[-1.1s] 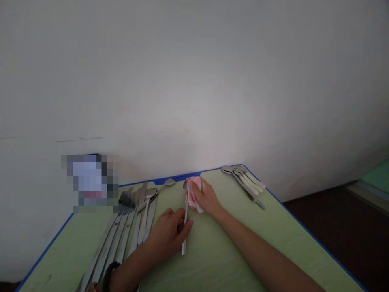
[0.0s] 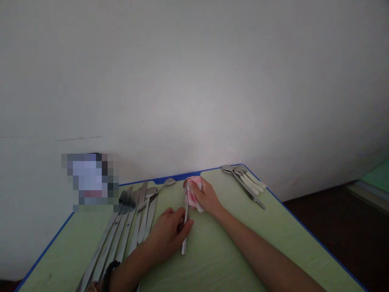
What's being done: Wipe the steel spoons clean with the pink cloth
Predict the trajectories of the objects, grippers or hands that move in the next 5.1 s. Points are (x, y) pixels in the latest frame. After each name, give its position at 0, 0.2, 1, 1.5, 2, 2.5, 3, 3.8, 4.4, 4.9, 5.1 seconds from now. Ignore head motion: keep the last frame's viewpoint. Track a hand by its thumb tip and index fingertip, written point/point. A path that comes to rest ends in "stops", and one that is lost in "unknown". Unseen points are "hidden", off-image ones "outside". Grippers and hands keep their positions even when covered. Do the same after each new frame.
steel spoon: (186, 214) (186, 214) (186, 214) (186, 214) (186, 214) (186, 215) (186, 215) (187, 216) (187, 216) (188, 200) (188, 201)
pink and white cloth: (195, 192) (195, 192) (195, 193) (195, 193) (195, 193) (195, 193) (195, 192) (195, 192) (195, 193) (200, 186) (200, 186)
left hand: (191, 219)/(184, 228) (190, 219)/(183, 228) (191, 219)/(184, 228) (190, 219)/(184, 227) (190, 219)/(183, 228) (190, 219)/(184, 227) (190, 219)/(184, 227) (190, 220)/(184, 228) (190, 220)/(185, 229) (187, 215)/(191, 214) (188, 215)/(191, 217)
right hand: (191, 181)/(188, 182) (191, 180)/(188, 182) (190, 181)/(187, 183) (190, 181)/(188, 183) (190, 181)/(188, 185) (190, 181)/(188, 185) (190, 180)/(188, 185) (190, 180)/(189, 186) (190, 181)/(188, 187) (202, 171)/(194, 174) (200, 172)/(194, 175)

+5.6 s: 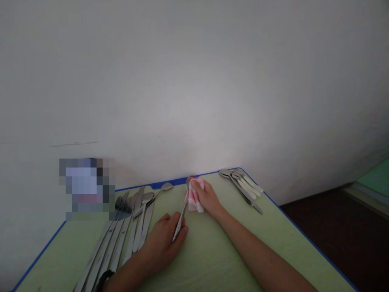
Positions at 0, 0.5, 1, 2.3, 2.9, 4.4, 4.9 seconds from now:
right hand: (193, 179)/(189, 184) (194, 185)/(192, 183) (193, 186)/(191, 183) (191, 184)/(189, 182) (189, 188)/(187, 185) (191, 184)/(188, 184) (196, 179)/(191, 182)

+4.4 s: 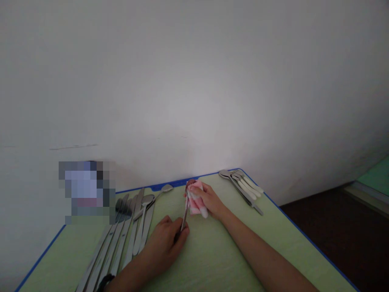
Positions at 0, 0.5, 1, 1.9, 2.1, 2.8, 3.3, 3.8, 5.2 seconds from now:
pink and white cloth: (196, 198) (197, 193) (196, 194) (195, 196) (195, 197) (196, 197) (196, 198) (187, 202) (195, 197)
left hand: (188, 227)/(186, 237) (188, 226)/(186, 237) (188, 226)/(186, 237) (188, 226)/(186, 237) (188, 226)/(186, 238) (188, 227)/(186, 238) (188, 229)/(187, 234) (183, 218)/(185, 225) (184, 228)/(185, 204)

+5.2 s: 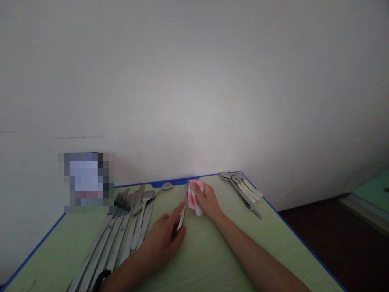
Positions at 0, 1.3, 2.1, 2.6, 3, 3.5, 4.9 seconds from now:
left hand: (183, 226)/(186, 202) (182, 229)/(187, 202) (183, 229)/(185, 198) (182, 228)/(185, 197) (183, 228)/(187, 201) (183, 228)/(183, 195) (182, 221)/(185, 200)

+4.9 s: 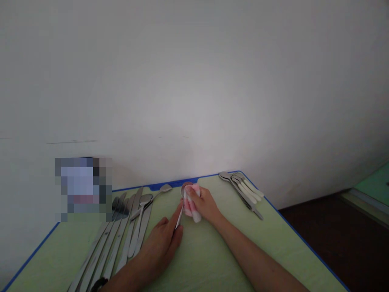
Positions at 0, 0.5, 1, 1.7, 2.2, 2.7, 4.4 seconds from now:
steel spoon: (180, 217) (179, 216) (180, 212) (182, 218) (181, 217) (188, 209) (182, 214)
pink and white cloth: hidden (192, 202) (190, 204) (197, 195) (192, 201) (199, 193) (196, 196)
left hand: (181, 225)/(183, 203) (181, 223)/(183, 200) (180, 221)/(181, 200) (183, 229)/(188, 204) (182, 227)/(186, 203) (185, 231)/(190, 206) (185, 232)/(191, 231)

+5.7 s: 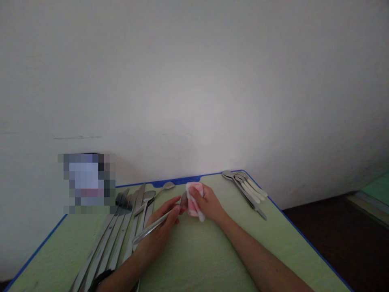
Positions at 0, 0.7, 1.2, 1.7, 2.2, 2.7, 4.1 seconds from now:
steel spoon: (164, 217) (158, 202) (170, 186) (163, 199) (167, 200) (167, 200) (163, 216)
pink and white cloth: (195, 200) (192, 207) (195, 198) (192, 208) (192, 215) (194, 213) (197, 203)
left hand: (179, 205)/(181, 196) (174, 202)/(175, 196) (173, 203)/(175, 188) (171, 202)/(177, 199) (175, 203)/(175, 203) (169, 200)/(174, 197) (172, 203)/(184, 203)
right hand: (191, 187)/(187, 189) (183, 199)/(183, 203) (190, 186)/(188, 193) (184, 203)/(181, 203) (181, 213)/(179, 214) (183, 211)/(181, 212) (189, 196)/(187, 198)

